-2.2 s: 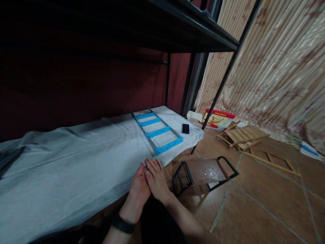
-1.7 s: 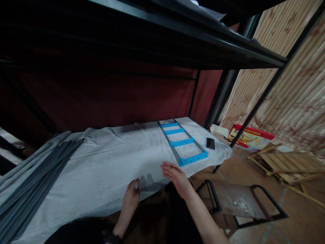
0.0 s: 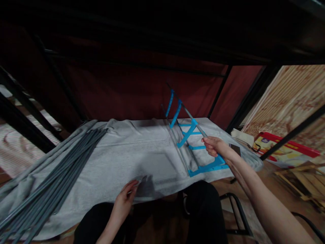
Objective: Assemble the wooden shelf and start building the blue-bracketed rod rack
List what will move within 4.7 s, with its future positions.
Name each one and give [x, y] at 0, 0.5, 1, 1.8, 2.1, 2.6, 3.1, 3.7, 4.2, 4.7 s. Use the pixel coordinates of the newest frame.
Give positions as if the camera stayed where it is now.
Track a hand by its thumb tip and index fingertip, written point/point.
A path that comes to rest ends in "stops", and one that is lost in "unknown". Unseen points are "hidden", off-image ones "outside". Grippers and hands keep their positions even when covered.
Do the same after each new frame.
ladder-like side frame with blue brackets: [188, 134] [165, 142] [161, 145] [168, 143] [169, 142] [172, 142] [175, 143] [153, 152] [151, 158] [149, 160]
left hand: [138, 188]/[139, 183] [136, 185]/[138, 179] [133, 191]/[135, 185] [137, 192]/[139, 186] [140, 188]/[143, 182] [148, 183]/[152, 178] [145, 192]/[149, 187] [132, 161]/[135, 160] [137, 173]/[136, 173] [132, 174]/[132, 173]
right hand: [203, 138]/[203, 141] [173, 143]/[174, 146] [164, 145]/[165, 148] [171, 142]/[171, 144] [173, 142]/[172, 144] [178, 143]/[176, 145] [187, 144]/[184, 145] [135, 171]/[133, 172] [172, 162]/[171, 159] [170, 168]/[170, 169]

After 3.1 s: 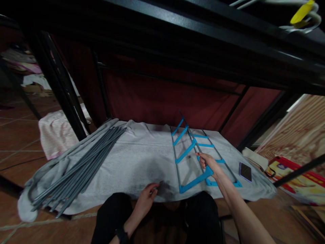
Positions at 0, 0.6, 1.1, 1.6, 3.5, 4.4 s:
ladder-like side frame with blue brackets: [187, 151] [167, 155] [163, 161] [161, 162] [176, 159] [171, 160]
left hand: [157, 190]/[160, 187] [151, 160]/[152, 160] [151, 172]/[149, 172] [147, 172]/[146, 171] [161, 171]/[160, 173] [158, 166]/[155, 166]
right hand: [199, 154]/[196, 155] [152, 170]/[150, 170] [182, 169]/[180, 166] [178, 174]/[178, 175] [194, 163]/[195, 169] [185, 174]/[185, 173]

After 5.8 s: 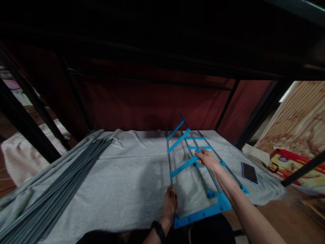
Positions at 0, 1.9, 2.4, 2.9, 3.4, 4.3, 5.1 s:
ladder-like side frame with blue brackets: [185, 165] [189, 168] [188, 167] [187, 167] [189, 166] hidden [176, 183]
gray metal rod: hidden hidden hidden [87, 165] [130, 154] [127, 171] [101, 180]
left hand: [176, 187]/[177, 189] [52, 194]/[54, 192] [58, 188]/[57, 188] [81, 170]/[80, 168] [126, 154]/[131, 150] [135, 162]/[139, 158] [107, 173]/[116, 163]
right hand: [195, 152]/[197, 155] [190, 150]/[190, 148] [189, 149]/[189, 147] [184, 143]/[185, 139] [179, 131]/[179, 132] unknown

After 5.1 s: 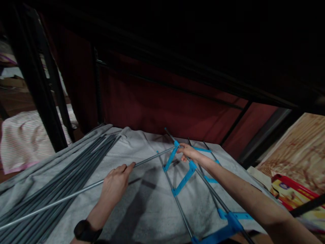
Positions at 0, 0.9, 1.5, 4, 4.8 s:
ladder-like side frame with blue brackets: [196, 197] [190, 198] [189, 198] [202, 178] [211, 189]
gray metal rod: [109, 179] [101, 164] [101, 163] [150, 131] [150, 131]
left hand: [125, 173]/[133, 163] [125, 161]/[134, 154] [128, 158]/[131, 157] [75, 171]/[76, 168] [136, 174]/[139, 173]
right hand: [177, 151]/[177, 146] [174, 151]/[169, 146] [172, 152]/[168, 147] [191, 148]/[193, 147] [196, 148]/[196, 145]

